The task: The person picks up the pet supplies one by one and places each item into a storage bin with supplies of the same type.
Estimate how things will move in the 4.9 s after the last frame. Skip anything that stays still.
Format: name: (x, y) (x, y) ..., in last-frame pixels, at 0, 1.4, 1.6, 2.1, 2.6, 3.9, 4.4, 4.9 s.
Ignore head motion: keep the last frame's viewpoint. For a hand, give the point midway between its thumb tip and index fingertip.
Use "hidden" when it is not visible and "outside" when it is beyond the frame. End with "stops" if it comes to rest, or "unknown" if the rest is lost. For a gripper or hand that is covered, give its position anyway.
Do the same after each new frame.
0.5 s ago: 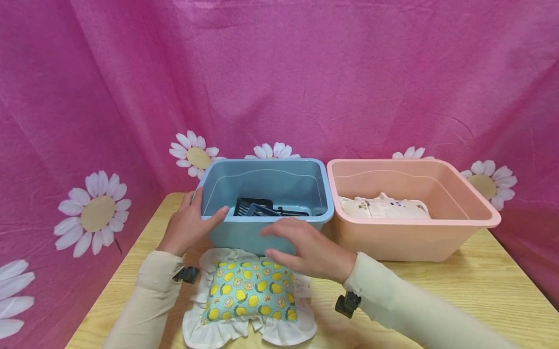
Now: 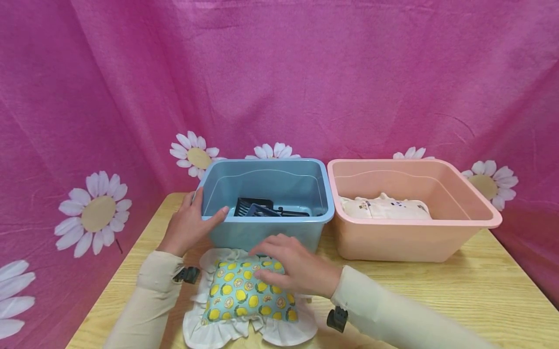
lemon-print pillow with white ruffle: (252, 293) (252, 293) (252, 293) (251, 292) (251, 291) (253, 294) (255, 296) (264, 298)
right hand: (256, 262) (247, 292) (247, 291) (247, 290) (249, 292) (251, 293) (254, 291) (260, 293)

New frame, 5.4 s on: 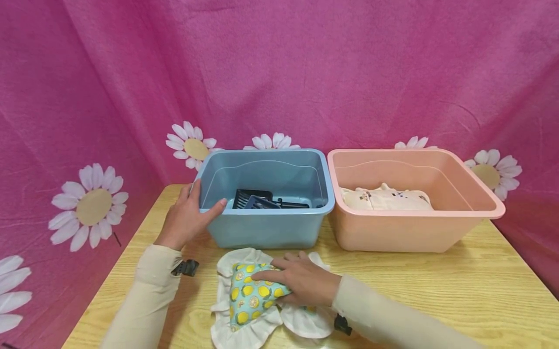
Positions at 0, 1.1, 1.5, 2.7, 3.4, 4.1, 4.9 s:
lemon-print pillow with white ruffle: (273, 293) (300, 283) (311, 277) (373, 242) (403, 203) (414, 170) (402, 174)
right hand: (269, 286) (299, 272) (311, 267) (368, 235) (400, 198) (409, 169) (393, 172)

